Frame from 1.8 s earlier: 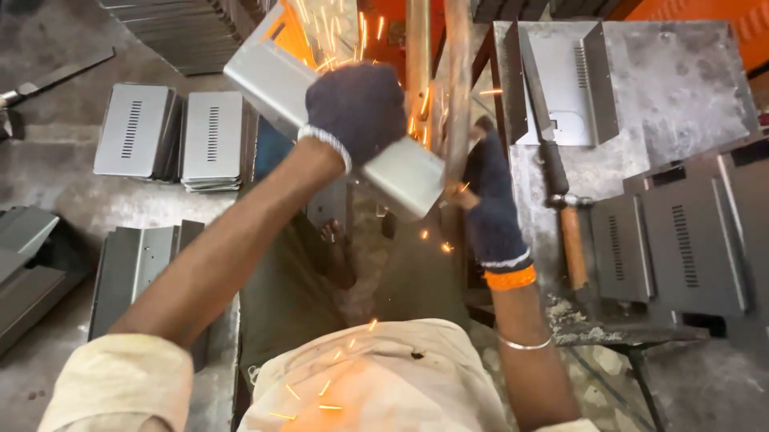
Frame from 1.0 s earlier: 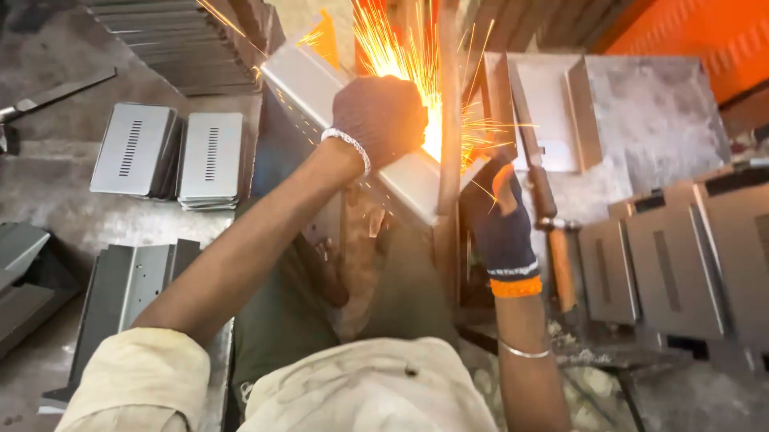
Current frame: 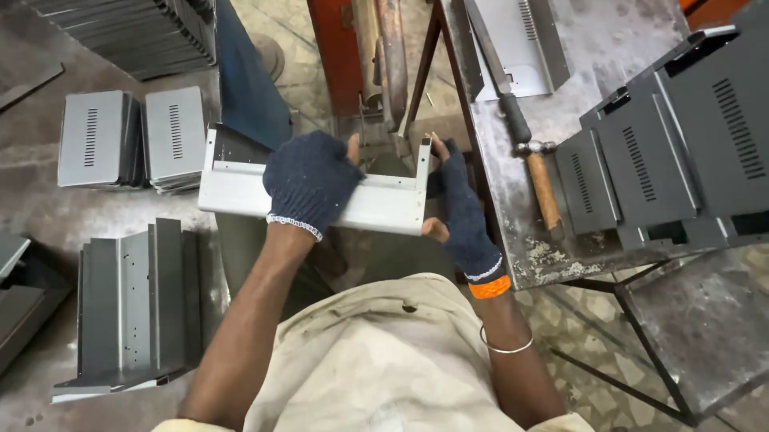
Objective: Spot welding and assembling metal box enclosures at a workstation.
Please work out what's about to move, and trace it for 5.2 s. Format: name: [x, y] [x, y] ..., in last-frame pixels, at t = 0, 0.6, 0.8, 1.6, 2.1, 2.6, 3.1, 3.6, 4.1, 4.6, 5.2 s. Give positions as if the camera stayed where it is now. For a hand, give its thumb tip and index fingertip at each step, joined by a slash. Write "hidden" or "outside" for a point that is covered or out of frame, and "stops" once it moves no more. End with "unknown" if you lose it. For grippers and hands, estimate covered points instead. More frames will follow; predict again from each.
grey sheet-metal enclosure with end panel: [315, 192] [495, 269] [730, 179] hidden hidden hidden hidden hidden hidden hidden hidden
grey perforated sheet-metal enclosure body: [132, 306] [132, 306] [132, 306] [132, 306] [112, 325] [133, 209] [285, 128] [266, 92] [296, 12] [534, 49] [438, 71]
small grey vented end panel: [175, 132] [175, 132] [175, 132] [175, 132] [175, 132] [175, 132] [179, 133] [155, 118] [256, 198] [324, 197] [318, 152]
left hand: [358, 139]/[337, 166] [562, 268]/[529, 279] [679, 385]/[707, 374] [333, 196]/[327, 189] [172, 341]/[121, 331] [140, 251]/[89, 205] [222, 137]/[165, 126] [97, 134]/[126, 123] [248, 182]/[270, 171] [318, 188]/[350, 191] [310, 151]/[337, 167]
right hand: [421, 223]/[443, 140] outside outside [574, 136]/[584, 150] [274, 239]/[288, 229] [235, 243]/[201, 191] [305, 173]/[336, 143] [280, 140]/[315, 117] [319, 99]/[363, 60] [565, 102]/[555, 65] [454, 135]/[434, 113]

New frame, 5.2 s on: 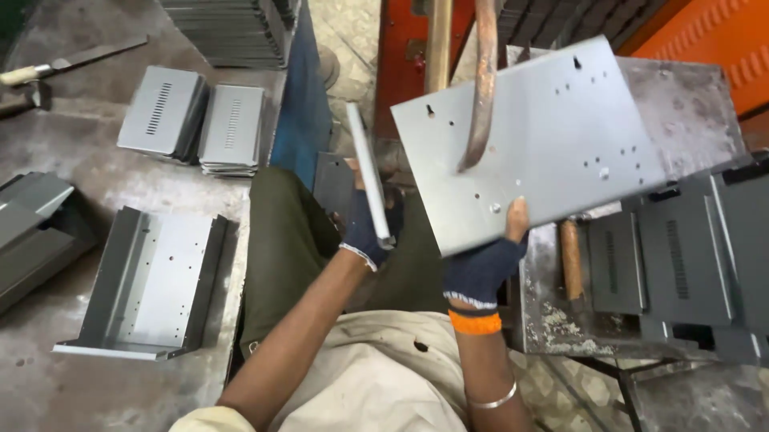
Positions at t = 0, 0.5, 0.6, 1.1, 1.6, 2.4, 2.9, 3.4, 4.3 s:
grey perforated sheet-metal enclosure body: [529, 146] [515, 166] [521, 164] [519, 162] [510, 156] [538, 106] [542, 120] [524, 135] [543, 129]
small grey vented end panel: [368, 174] [385, 185] [391, 187] [405, 180] [407, 178] [428, 126] [428, 144] [455, 222] [486, 221]
left hand: [363, 175]/[384, 196] [372, 168]/[389, 207] [376, 166]/[386, 208] [392, 152]/[421, 170] [438, 257]/[390, 158] [454, 206]/[412, 106] [450, 219]/[410, 121] [400, 148]/[420, 117] [423, 161]/[447, 146]
right hand: [522, 208]/[504, 178] [487, 228]/[479, 212] [486, 231]/[479, 213] [469, 245]/[478, 221] [495, 214]/[486, 190] [511, 165]/[502, 151] [509, 180]/[507, 164] [550, 197]/[537, 180] [580, 187]/[567, 177]

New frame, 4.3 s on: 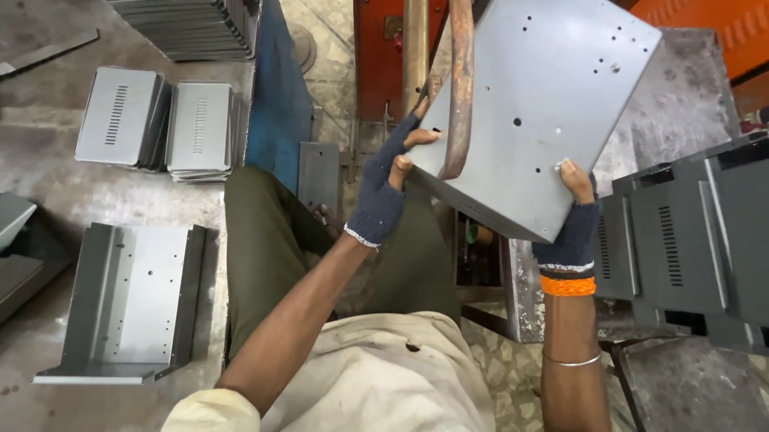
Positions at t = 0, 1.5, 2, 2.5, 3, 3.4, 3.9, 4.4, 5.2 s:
grey perforated sheet-metal enclosure body: [531, 114] [508, 59] [457, 62] [437, 52] [530, 86] [526, 92] [457, 185] [515, 127] [535, 153]
small grey vented end panel: [475, 210] [471, 178] [419, 175] [399, 162] [500, 200] [484, 200] [405, 164] [413, 144] [419, 158]
left hand: [404, 153]/[430, 133] [419, 171]/[397, 109] [366, 154]/[353, 106] [345, 143]/[341, 129] [441, 186]/[421, 135] [432, 179]/[386, 132] [426, 141]/[400, 103] [432, 164]/[408, 101] [427, 179]/[426, 114]
right hand: [572, 170]/[558, 158] [561, 119]/[545, 112] [504, 127]/[491, 116] [497, 117]/[488, 92] [589, 136]/[571, 129] [572, 157]/[551, 140] [474, 133]/[476, 124] [482, 83]/[495, 106] [485, 111]/[500, 142]

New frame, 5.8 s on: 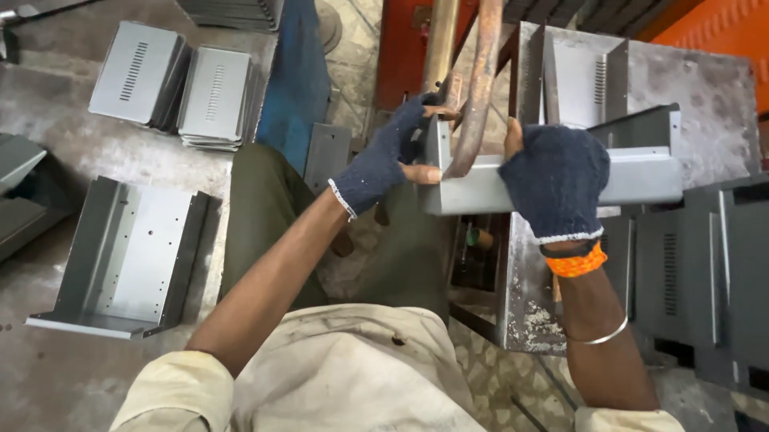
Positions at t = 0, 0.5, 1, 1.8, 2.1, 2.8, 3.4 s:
grey perforated sheet-metal enclosure body: [553, 172] [550, 153] [552, 160] [371, 197] [366, 113] stops
small grey vented end panel: [435, 162] [432, 145] [432, 160] [461, 246] [465, 194] [464, 187] [466, 188]
left hand: [443, 181]/[451, 114] [447, 157]/[449, 87] [401, 108]/[450, 99] [396, 157]/[374, 186] [443, 126]/[418, 123] [430, 127]/[420, 111] [437, 124]/[422, 111]
right hand: [508, 122]/[521, 158] [507, 105]/[526, 132] [503, 125]/[517, 140] [569, 244]/[537, 194] [459, 208]/[492, 153] [461, 192]/[499, 137] [481, 189]/[499, 134]

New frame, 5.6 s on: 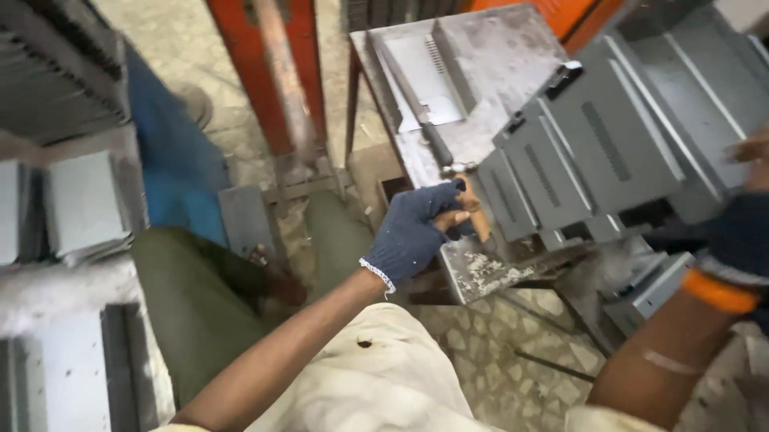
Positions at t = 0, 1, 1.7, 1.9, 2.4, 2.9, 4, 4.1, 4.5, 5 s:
grey perforated sheet-metal enclosure body: [60, 372] [67, 347] [226, 112] [223, 123] [169, 54] [437, 18] [385, 104] [381, 106] [380, 96] [379, 52]
small grey vented end panel: [87, 200] [87, 200] [87, 200] [100, 169] [119, 226] [178, 195] [287, 152] [280, 147] [277, 127] [279, 82]
left hand: [462, 214]/[468, 199] [94, 376]/[63, 373] [138, 165]/[111, 164] [158, 174]/[149, 171] [151, 232]/[182, 217] [233, 198]/[255, 174] [290, 157]/[324, 180] [286, 152]/[321, 173] [305, 160]/[299, 150] [350, 169]/[282, 100]

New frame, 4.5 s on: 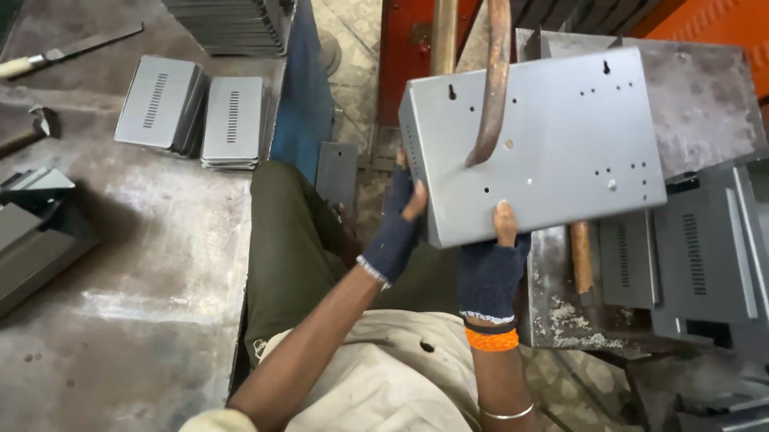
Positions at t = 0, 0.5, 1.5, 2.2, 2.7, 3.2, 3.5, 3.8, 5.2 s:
grey perforated sheet-metal enclosure body: [535, 144] [558, 96] [559, 92] [539, 103] [544, 103] [550, 98] [550, 102] [549, 92] [498, 83]
small grey vented end panel: [416, 156] [443, 111] [440, 118] [493, 197] [490, 195] [493, 189] [500, 197] [526, 197] [470, 179]
left hand: [420, 182]/[412, 159] [463, 207]/[418, 105] [443, 175]/[417, 101] [425, 143]/[446, 127] [426, 145]/[447, 130] [425, 143]/[447, 131] [432, 146]/[449, 133] [469, 185]/[462, 136] [395, 168]/[386, 119]
right hand: [505, 212]/[503, 192] [527, 159]/[524, 141] [531, 162]/[529, 144] [582, 158]/[565, 146] [584, 158]/[569, 142] [585, 162]/[572, 144] [590, 156]/[579, 134] [610, 134]/[590, 120] [539, 128]/[513, 113]

